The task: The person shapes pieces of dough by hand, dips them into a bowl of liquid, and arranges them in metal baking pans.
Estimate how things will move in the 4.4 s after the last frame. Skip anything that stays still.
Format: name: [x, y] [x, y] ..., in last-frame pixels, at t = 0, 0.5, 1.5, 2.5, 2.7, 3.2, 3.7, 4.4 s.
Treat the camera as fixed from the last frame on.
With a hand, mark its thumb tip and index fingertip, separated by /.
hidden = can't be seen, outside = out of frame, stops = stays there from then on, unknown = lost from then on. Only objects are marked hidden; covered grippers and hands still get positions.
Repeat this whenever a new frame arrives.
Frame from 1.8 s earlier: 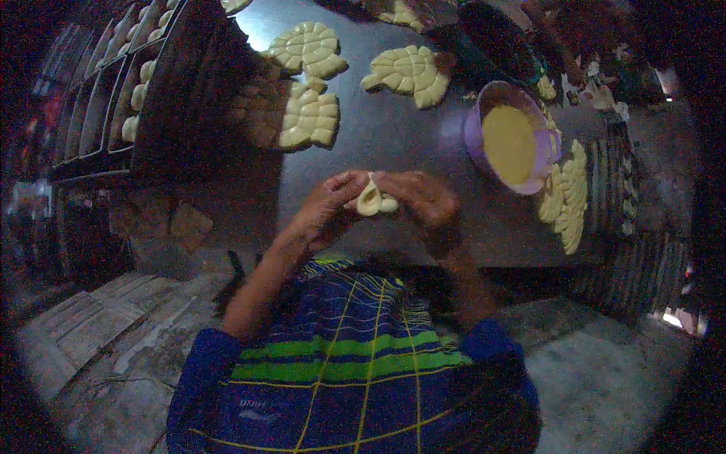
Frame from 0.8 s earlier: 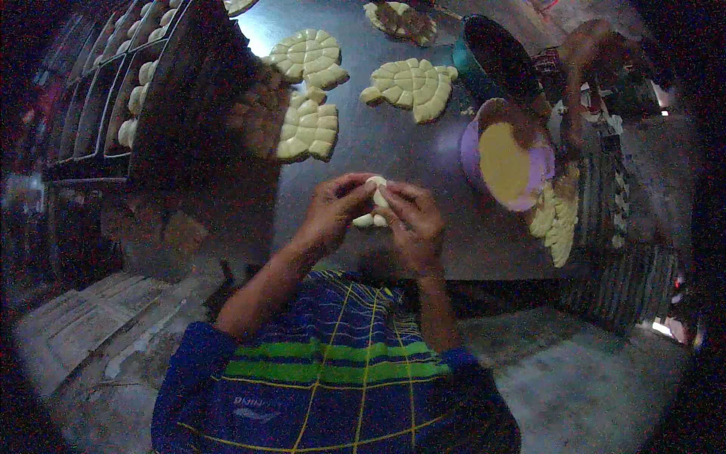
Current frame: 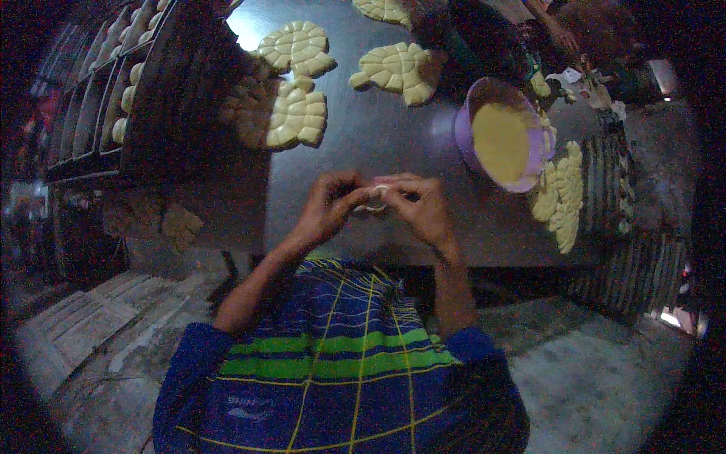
small dough piece: [375, 195] [372, 197] [393, 192] stops
small dough piece: hidden hidden hidden [393, 155] [400, 167] [447, 223] [505, 46] [474, 62]
left hand: [373, 192]/[372, 197] [374, 190]/[369, 160] [354, 82]/[347, 74] [384, 154]/[382, 153] [391, 159]/[384, 149] [471, 219]/[466, 208] [326, 171]/[330, 176] [280, 190]/[287, 191]
right hand: [381, 192]/[376, 187] [382, 200]/[385, 184] [405, 200]/[411, 188] [394, 163]/[399, 146] [400, 168]/[400, 157] [434, 207]/[421, 194] [503, 29]/[493, 32] [476, 47]/[472, 41]

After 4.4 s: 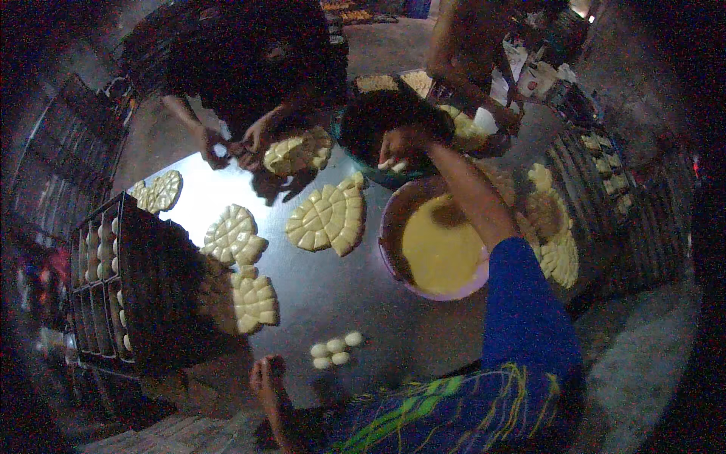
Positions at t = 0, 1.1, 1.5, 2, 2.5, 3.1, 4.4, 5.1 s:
cluster of dough balls: [329, 354] [329, 354] [329, 354] [329, 354] [329, 354] [329, 354] [329, 354] [341, 339]
small dough piece: [392, 163] [331, 337] [297, 352] [273, 374] [265, 372] [274, 374] [362, 354] [353, 340]
left hand: [263, 362]/[269, 361] [297, 342]/[313, 343] [297, 361]/[293, 347] [265, 359]/[279, 351] [258, 375]/[263, 360] [263, 370]/[274, 361] [318, 358]/[309, 339] [329, 343]/[326, 327]
right hand: [386, 149]/[383, 139] [352, 337]/[352, 304] [329, 365]/[314, 358] [290, 378]/[277, 368] [268, 375]/[266, 366] [285, 380]/[273, 375] [367, 350]/[362, 343] [353, 350]/[337, 323]

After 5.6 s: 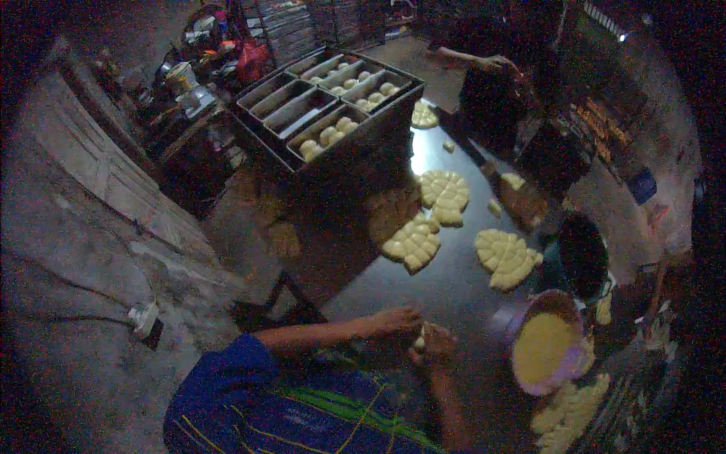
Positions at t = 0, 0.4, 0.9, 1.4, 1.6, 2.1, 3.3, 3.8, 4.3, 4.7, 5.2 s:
cluster of dough balls: [420, 339] [440, 349] [325, 181] [315, 143] [312, 130] [306, 105] [300, 116] stops
small dough piece: hidden hidden hidden hidden hidden hidden hidden [508, 287] [462, 333] [442, 350] [445, 367]
left hand: [407, 333]/[422, 325] [437, 346]/[449, 335] [335, 205]/[337, 181] [305, 146]/[296, 132] [310, 148]/[301, 132] [310, 129]/[301, 119] [290, 127]/[291, 117] [356, 317]/[358, 317] [404, 326]/[407, 333] [447, 336]/[451, 336] [450, 356]/[452, 340]
right hand: [412, 349]/[429, 329] [437, 361]/[445, 341] [361, 194]/[356, 175] [312, 121]/[304, 116] [320, 129]/[306, 124] [329, 120]/[310, 108] [425, 249]/[430, 248] [505, 286]/[515, 284] [462, 335]/[461, 330] [433, 358]/[440, 356] [445, 369]/[451, 360]

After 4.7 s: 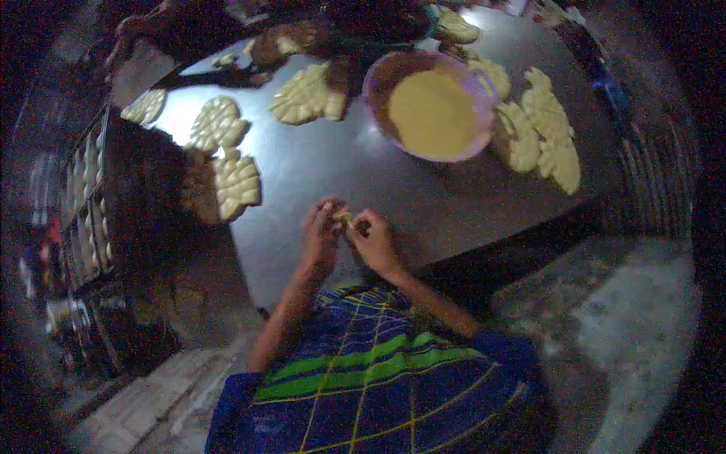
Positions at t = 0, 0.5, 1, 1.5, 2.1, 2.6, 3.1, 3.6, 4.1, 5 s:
small dough piece: [344, 219] [360, 227] [396, 243] [433, 152] [427, 151] [376, 187] [330, 205] [308, 232] [306, 217] [321, 233]
left hand: [329, 209]/[337, 201] [351, 218]/[340, 205] [398, 224]/[406, 219] [331, 232]/[338, 232] [357, 212]/[373, 214] [342, 195]/[362, 195] [328, 214]/[321, 203] [292, 214]/[306, 211] [292, 217]/[298, 206] [307, 226]/[315, 219]
right hand: [346, 232]/[350, 223] [364, 228]/[360, 217] [412, 240]/[401, 231] [435, 154]/[421, 146] [432, 153]/[415, 140] [387, 189]/[382, 153] [356, 231]/[339, 221] [320, 230]/[310, 217] [303, 225]/[308, 211] [320, 243]/[311, 230]

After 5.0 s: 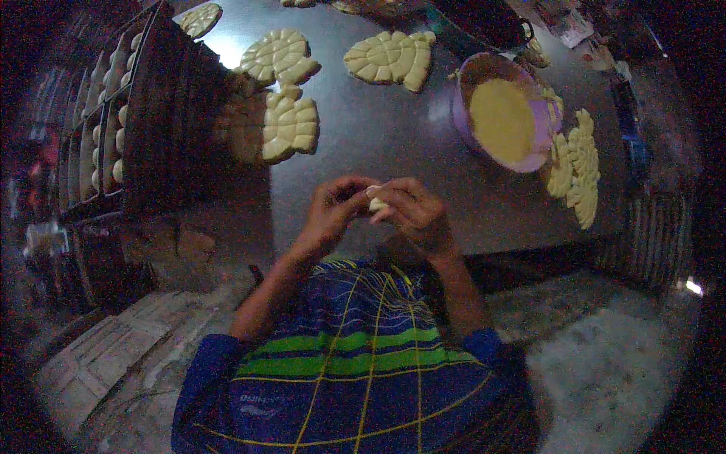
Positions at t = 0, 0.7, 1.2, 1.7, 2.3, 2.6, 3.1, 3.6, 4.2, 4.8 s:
small dough piece: [377, 201] [372, 200] [367, 210] [365, 211] [368, 198] stops
small dough piece: hidden hidden hidden [306, 145] [316, 145] [360, 185] hidden hidden [518, 61] [468, 45]
left hand: [370, 190]/[375, 185] [373, 202]/[375, 200] [369, 200]/[355, 175] [357, 197]/[346, 167] [324, 154]/[323, 149] [345, 170]/[344, 166] [421, 206]/[421, 197] [471, 215]/[472, 195] [400, 168]/[403, 168] [330, 187]/[334, 188]
right hand: [380, 212]/[378, 196] [377, 204]/[377, 191] [373, 214]/[374, 205] [374, 215]/[374, 202] [363, 192]/[365, 172] [355, 189]/[356, 167] [408, 206]/[400, 189] [448, 203]/[442, 185] [516, 73]/[509, 54] [465, 47]/[456, 48]

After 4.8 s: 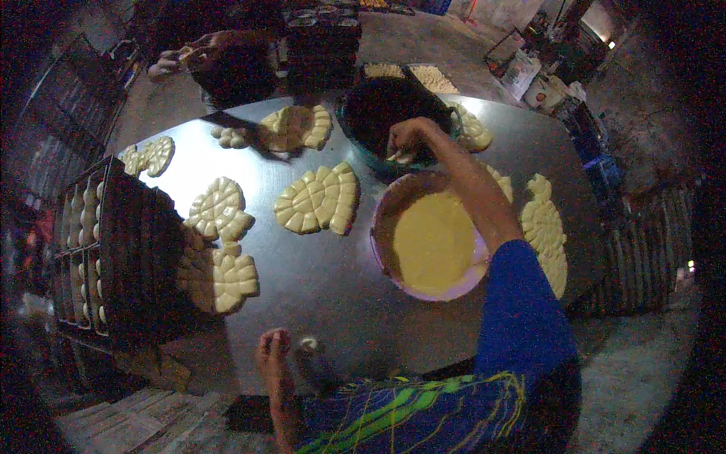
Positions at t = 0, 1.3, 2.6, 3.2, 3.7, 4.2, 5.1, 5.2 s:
small dough piece: [402, 154] [302, 330] [290, 353] [293, 348] [316, 353] [313, 357] hidden hidden
left hand: [276, 335]/[281, 333] [294, 327]/[299, 319] [288, 347]/[291, 331] [291, 350]/[296, 341] [291, 338]/[282, 314] [262, 289]/[257, 277] [364, 385]/[356, 377] [383, 388]/[375, 382]
right hand: [400, 156]/[392, 158] [331, 342]/[311, 339] [305, 348]/[303, 341] [299, 346]/[301, 343] [317, 354]/[317, 343] [317, 364]/[315, 354] [342, 357]/[335, 346] [354, 358]/[347, 348]

